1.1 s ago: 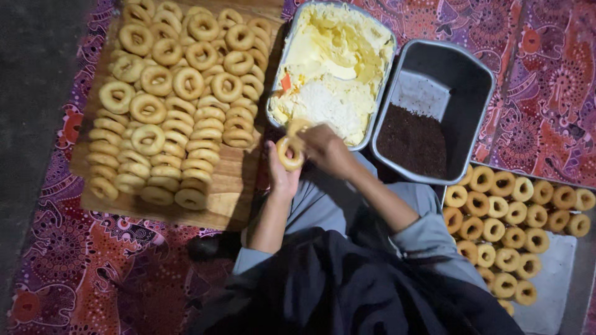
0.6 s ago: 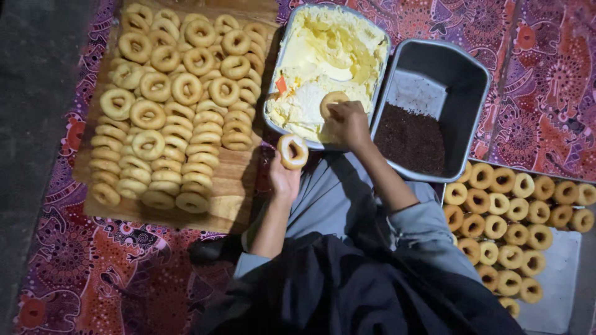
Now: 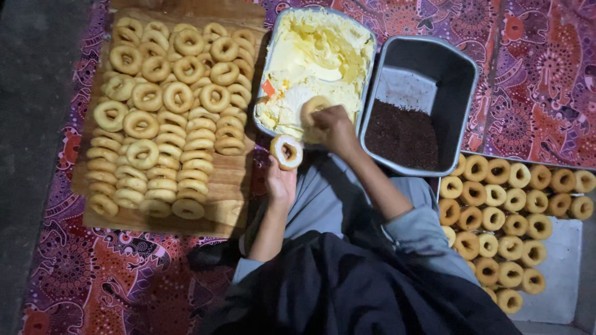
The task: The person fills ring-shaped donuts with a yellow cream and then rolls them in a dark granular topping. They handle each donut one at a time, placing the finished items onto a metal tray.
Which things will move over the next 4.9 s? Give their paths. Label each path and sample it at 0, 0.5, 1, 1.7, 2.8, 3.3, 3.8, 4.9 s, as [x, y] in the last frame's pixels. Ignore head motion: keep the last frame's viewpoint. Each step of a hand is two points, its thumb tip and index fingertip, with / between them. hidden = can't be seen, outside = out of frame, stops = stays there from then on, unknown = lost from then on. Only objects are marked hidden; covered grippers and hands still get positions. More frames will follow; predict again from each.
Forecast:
golden ring donut: [287, 152] [362, 143] [383, 124] [482, 189] hidden hidden hidden hidden
golden ring donut: [317, 112] [421, 127] [425, 133] [493, 187] hidden [531, 303] stops
golden ring donut: [229, 147] [229, 147] [229, 147] [229, 147] [230, 149] [265, 183] [281, 186] [275, 166]
golden ring donut: [230, 135] [230, 135] [230, 135] [230, 135] [232, 138] [269, 176] [290, 180] [277, 158]
left hand: [269, 157]/[282, 144] [356, 140]/[359, 139] [383, 119]/[382, 122] [416, 135]/[416, 109] [251, 145]/[218, 137] [265, 178]/[263, 165] [270, 177]/[272, 170] [258, 161]/[275, 150]
right hand: [311, 133]/[309, 120] [413, 130]/[417, 129] [437, 136]/[433, 125] [501, 195]/[494, 190] [570, 291]/outside [353, 184]/[350, 173] [293, 199]/[291, 181] [292, 165]/[284, 154]

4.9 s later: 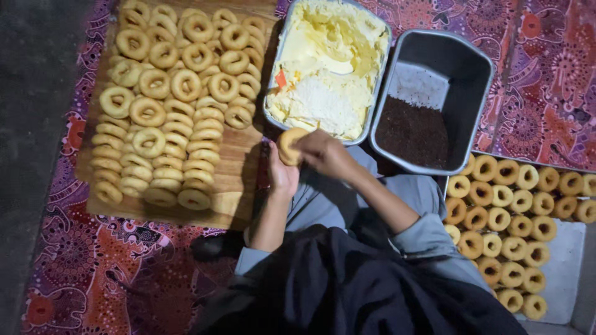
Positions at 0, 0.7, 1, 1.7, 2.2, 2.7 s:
golden ring donut: [288, 153] [292, 142] [297, 143] [314, 143] [398, 126] [414, 123]
golden ring donut: [294, 144] [304, 119] [340, 105] [343, 142] [418, 132] [460, 124]
left hand: [271, 146]/[288, 137] [276, 147]/[286, 135] [278, 151]/[288, 137] [294, 142]/[307, 132] [388, 127]/[386, 125] [396, 120]/[401, 121]
right hand: [308, 152]/[301, 140] [311, 135]/[310, 120] [328, 124]/[326, 112] [340, 161]/[333, 149] [414, 136]/[415, 130] [456, 135]/[454, 121]

